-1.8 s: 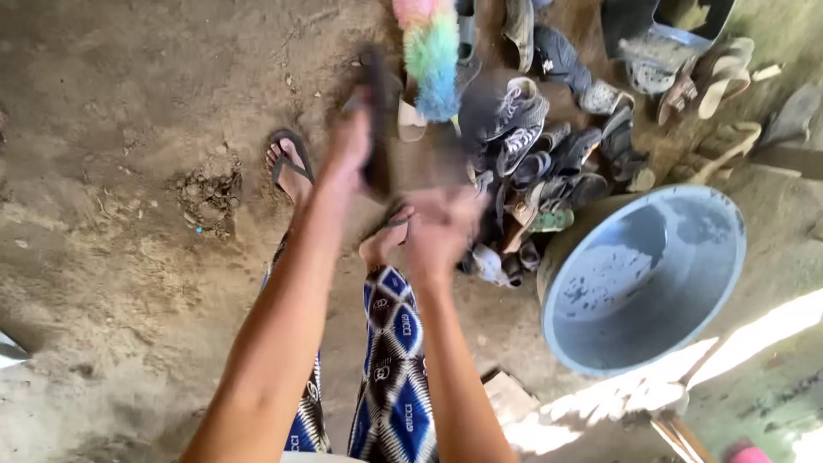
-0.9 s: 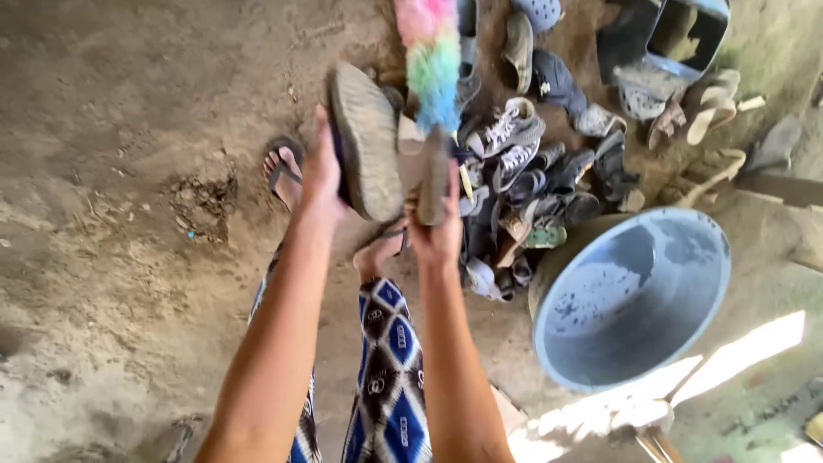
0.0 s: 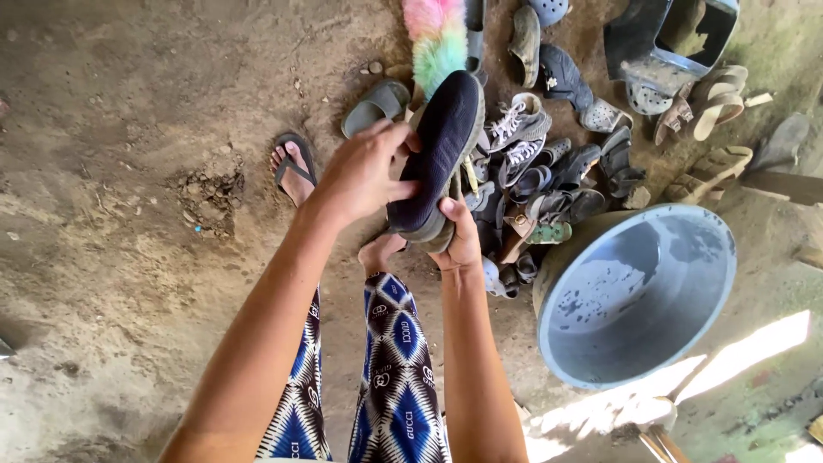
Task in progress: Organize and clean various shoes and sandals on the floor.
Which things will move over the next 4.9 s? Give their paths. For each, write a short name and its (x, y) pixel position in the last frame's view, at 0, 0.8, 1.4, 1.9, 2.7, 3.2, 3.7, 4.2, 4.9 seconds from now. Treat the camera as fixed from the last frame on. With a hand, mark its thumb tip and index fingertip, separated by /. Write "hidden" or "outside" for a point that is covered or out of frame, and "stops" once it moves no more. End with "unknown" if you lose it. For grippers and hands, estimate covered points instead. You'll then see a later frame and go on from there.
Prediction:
navy slip-on shoe: (441, 152) (437, 214) (400, 158) (397, 152) (396, 172) (385, 196) (411, 168) (412, 164) (406, 170)
navy slip-on shoe: (447, 212) (473, 200) (452, 206) (475, 153) (444, 160) (507, 127) (450, 154) (422, 227) (554, 129)
left hand: (416, 191)/(409, 152) (402, 179)/(434, 162) (388, 179)/(393, 171) (391, 174)/(396, 144) (372, 160)/(408, 167) (365, 178)/(404, 188) (387, 158)/(416, 158) (376, 147)/(396, 136) (382, 154)/(426, 163)
right hand: (445, 201)/(432, 168) (488, 205)/(453, 174) (484, 158)/(463, 143) (451, 185)/(484, 161) (443, 193)/(466, 179) (489, 167)/(533, 159) (430, 177)/(456, 161) (414, 225)/(435, 221) (540, 127)/(574, 123)

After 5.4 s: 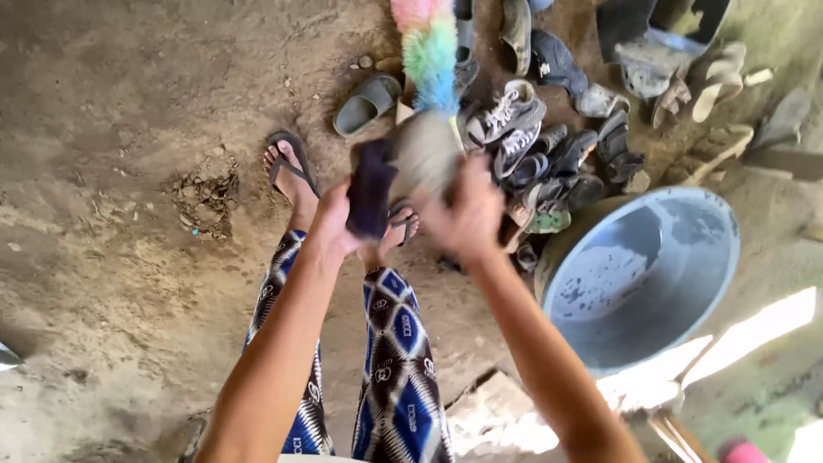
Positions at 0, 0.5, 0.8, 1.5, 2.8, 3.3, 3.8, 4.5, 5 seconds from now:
navy slip-on shoe: (372, 186) (383, 199) (342, 170) (401, 128) (283, 123) (374, 114) (318, 117) (120, 200) (59, 182)
navy slip-on shoe: (427, 154) (410, 172) (469, 142) (406, 188) (543, 149) (397, 121) (346, 124) (140, 153) (78, 112)
left hand: (358, 173)/(391, 176) (365, 171)/(403, 186) (321, 169)/(350, 171) (386, 123)/(406, 133) (367, 131)/(357, 128) (345, 122)/(343, 121) (308, 133)/(297, 122) (64, 223)/(97, 189) (5, 194)/(30, 170)
right hand: (439, 170)/(466, 160) (388, 215)/(422, 159) (500, 142)/(447, 125) (424, 173)/(410, 166) (463, 149)/(453, 138) (422, 143)/(421, 143) (360, 137)/(349, 126) (167, 133)/(141, 104) (117, 100)/(102, 73)

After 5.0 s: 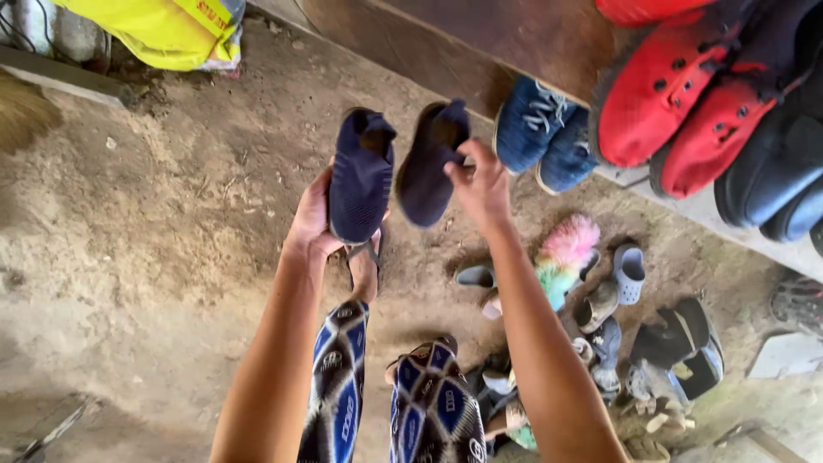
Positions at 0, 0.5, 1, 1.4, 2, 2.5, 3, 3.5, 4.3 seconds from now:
navy slip-on shoe: (361, 176) (352, 154) (407, 155) (415, 161) (483, 115) (480, 66) (479, 79) (502, 83) hidden
navy slip-on shoe: (431, 163) (432, 70) (438, 56) (438, 56) (434, 54) (436, 56) (441, 61) (474, 53) hidden
left hand: (338, 163)/(370, 165) (320, 145)/(354, 139) (375, 140)/(402, 155) (391, 164)/(390, 139) (439, 89)/(434, 113) (419, 84)/(406, 45) (426, 85)/(418, 45) (481, 204)/(466, 183) (520, 347)/(515, 312)
right hand: (446, 169)/(456, 153) (455, 63)/(482, 41) (422, 176)/(439, 166) (483, 145)/(482, 145) (474, 138)/(497, 127) (473, 75)/(528, 58) (499, 78)/(539, 56) (500, 235)/(529, 222) (621, 453)/(608, 404)

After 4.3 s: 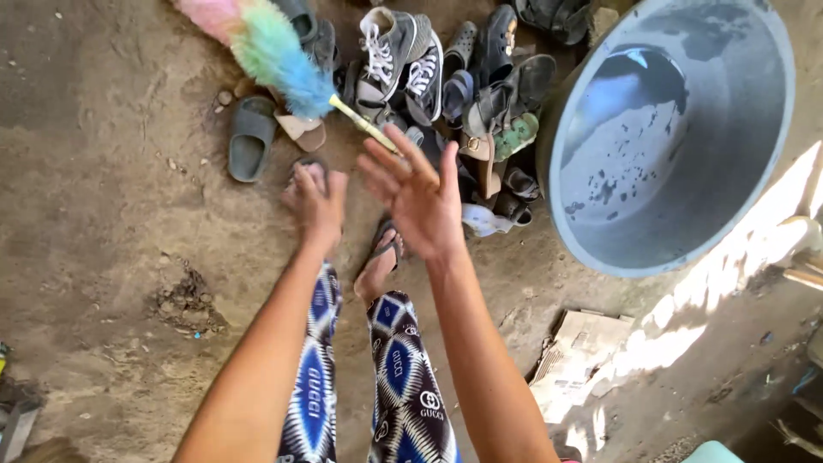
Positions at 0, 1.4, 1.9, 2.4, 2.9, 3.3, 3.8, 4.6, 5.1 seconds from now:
black high-top sneaker with white laces: (386, 54) (392, 132) (405, 139) (391, 123) (374, 131) (346, 100) (297, 128) (350, 127) (289, 126)
black high-top sneaker with white laces: (423, 80) (423, 80) (423, 80) (423, 80) (423, 80) (423, 80) (454, 101) (462, 78) (414, 139)
black and white socks: hidden hidden hidden hidden (582, 123) (469, 192) (474, 189) (489, 182) (483, 203)
left hand: (351, 176)/(303, 169) (352, 98)/(427, 103) (366, 96)/(434, 100) (348, 93)/(415, 92) (327, 92)/(388, 97) (348, 106)/(336, 77) (312, 100)/(313, 96) (356, 102)/(404, 93) (255, 168)/(332, 129)
right hand: (454, 146)/(387, 127) (449, 183)/(429, 142) (457, 126)/(468, 126) (441, 160)/(447, 143) (636, 117)/(628, 127) (465, 155)/(468, 158) (443, 125)/(455, 126) (501, 123)/(489, 93) (453, 181)/(497, 188)

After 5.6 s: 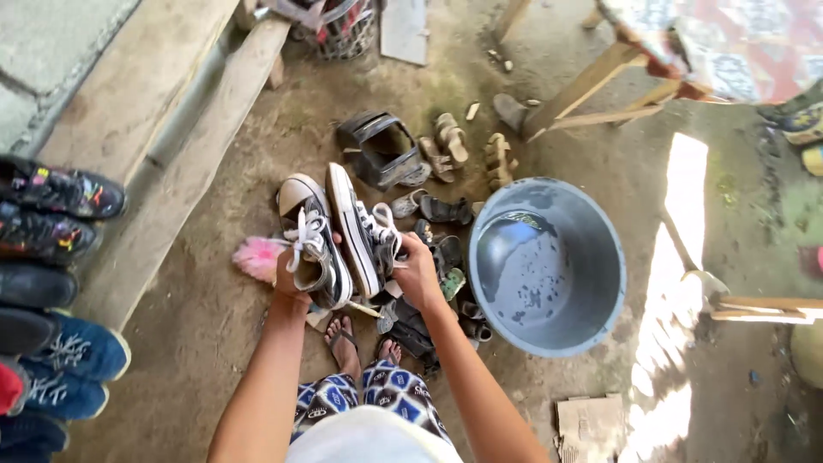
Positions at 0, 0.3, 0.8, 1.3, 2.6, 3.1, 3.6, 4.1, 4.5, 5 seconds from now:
black high-top sneaker with white laces: (315, 242) (320, 240) (240, 245) (237, 231) (468, 86) (499, 60) (419, 100) (362, 235) (356, 228) (374, 251)
black high-top sneaker with white laces: (363, 231) (371, 238) (300, 221) (292, 221) (508, 119) (542, 86) (478, 111) (426, 209) (418, 243) (431, 312)
black and white socks: (411, 235) (426, 242) (463, 260) (422, 248) (554, 123) outside outside hidden hidden hidden
left hand: (260, 263)/(293, 237) (277, 246)/(308, 223) (223, 245)/(252, 222) (224, 239)/(245, 222) (465, 87)/(472, 80) (495, 57)/(506, 55) (413, 93)/(436, 96) (344, 229)/(388, 214) (340, 250)/(361, 236) (373, 283)/(382, 265)
right hand: (378, 258)/(379, 240) (379, 262)/(381, 250) (503, 221)/(510, 221) (456, 204)/(452, 199) (535, 143)/(529, 126) outside/(618, 21) (495, 114)/(475, 113) (422, 197)/(440, 199) (495, 216)/(500, 211) (431, 295)/(413, 276)

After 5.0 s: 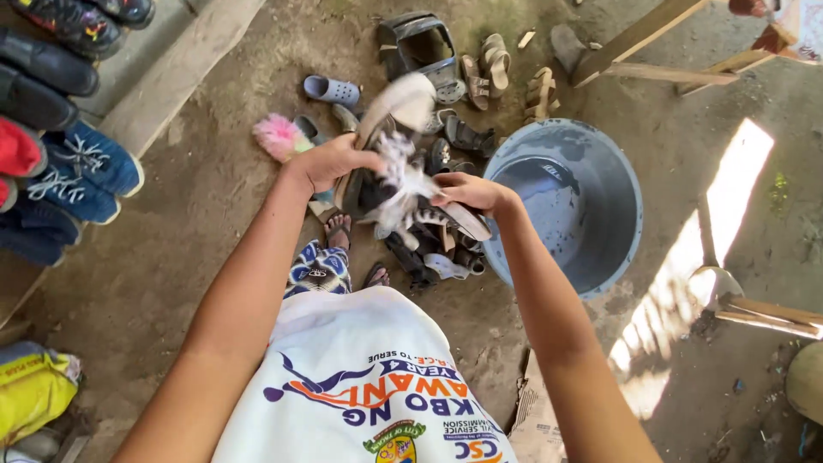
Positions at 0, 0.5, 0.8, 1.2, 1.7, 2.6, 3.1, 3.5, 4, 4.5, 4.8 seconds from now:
black high-top sneaker with white laces: (386, 141) (358, 147) (370, 146) (392, 156) (395, 178) (405, 166) (394, 113) (372, 145) (401, 146) (375, 146) (405, 172)
black high-top sneaker with white laces: (431, 208) (402, 178) (420, 146) (412, 172) (440, 183) (437, 183) (531, 169) (658, 152) (460, 153) (421, 134) (482, 149)
left hand: (379, 169)/(392, 161) (335, 113)/(337, 113) (337, 116)/(346, 153) (384, 141)/(360, 135) (402, 155)/(373, 160) (408, 132)/(419, 164) (385, 86)/(390, 122) (360, 103)/(351, 149) (356, 118)/(403, 131) (345, 124)/(403, 127) (387, 127)/(424, 144)
right hand: (435, 203)/(421, 190) (402, 181)/(422, 180) (452, 160)/(469, 159) (507, 200)/(491, 191) (440, 184)/(443, 176) (442, 189)/(427, 185) (440, 159)/(427, 158) (542, 163)/(533, 168) (444, 174)/(488, 154) (411, 158)/(450, 131) (484, 142)/(518, 143)

